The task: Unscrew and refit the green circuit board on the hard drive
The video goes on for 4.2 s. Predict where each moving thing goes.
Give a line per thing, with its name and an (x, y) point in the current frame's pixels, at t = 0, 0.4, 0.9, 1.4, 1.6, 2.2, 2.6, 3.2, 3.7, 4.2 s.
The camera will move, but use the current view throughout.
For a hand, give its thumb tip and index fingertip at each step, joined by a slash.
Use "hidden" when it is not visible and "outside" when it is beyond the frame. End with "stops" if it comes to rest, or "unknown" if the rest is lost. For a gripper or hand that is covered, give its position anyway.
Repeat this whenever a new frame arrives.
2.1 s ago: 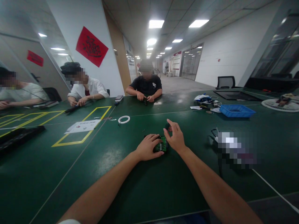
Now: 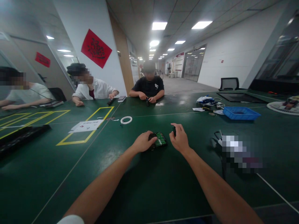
small dark-handled screwdriver: (174, 131) (171, 135) (165, 144) (168, 142) (170, 140) stops
left hand: (156, 138)/(154, 134) (147, 134)/(147, 135) (147, 134)/(147, 136) (146, 135)/(147, 136) (143, 134)/(144, 135) (145, 131)/(144, 132) (143, 130)/(143, 132) (142, 131)/(142, 132) (145, 135)/(145, 135) (143, 133)/(144, 133)
right hand: (173, 132)/(171, 124) (170, 134)/(170, 133) (159, 148)/(165, 145) (163, 143)/(168, 141) (167, 141)/(170, 140) (167, 141)/(169, 140) (167, 141)/(169, 140) (167, 140)/(170, 140) (168, 140)/(169, 139) (169, 138)/(170, 138)

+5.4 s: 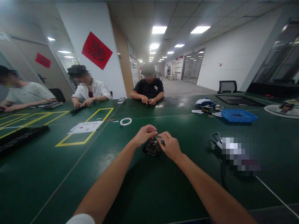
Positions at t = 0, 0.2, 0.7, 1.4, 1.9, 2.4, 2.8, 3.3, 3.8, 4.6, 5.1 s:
hard drive with green circuit board: (152, 147) (152, 147) (152, 147) (152, 147) (152, 147) (157, 142) (157, 143) (160, 147) stops
small dark-handled screwdriver: (162, 141) (163, 141) (165, 140) (165, 140) (166, 140) (172, 136) (171, 137) (171, 138) stops
left hand: (158, 133)/(156, 131) (160, 136)/(158, 135) (160, 135)/(159, 134) (160, 136)/(160, 134) (157, 135)/(159, 133) (162, 140)/(157, 134) (164, 149)/(160, 139) (169, 156)/(167, 143) stops
right hand: (159, 138)/(159, 137) (160, 138)/(160, 138) (161, 137)/(161, 137) (161, 138)/(160, 138) (162, 138)/(161, 138) (170, 135)/(170, 136) (169, 135)/(169, 136) (168, 137)/(168, 137) (168, 139)/(169, 140) stops

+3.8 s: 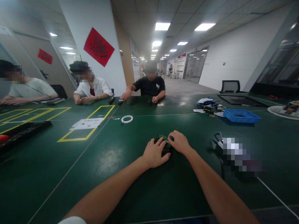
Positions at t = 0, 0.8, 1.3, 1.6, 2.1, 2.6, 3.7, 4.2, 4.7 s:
small dark-handled screwdriver: (171, 138) (171, 138) (171, 139) (171, 139) (176, 131) (180, 127) (174, 128) stops
right hand: (169, 137)/(170, 138) (168, 137)/(169, 139) (169, 138)/(169, 139) (169, 138)/(169, 139) (176, 133)/(175, 127) (176, 127)/(179, 121) (171, 130)/(176, 122) stops

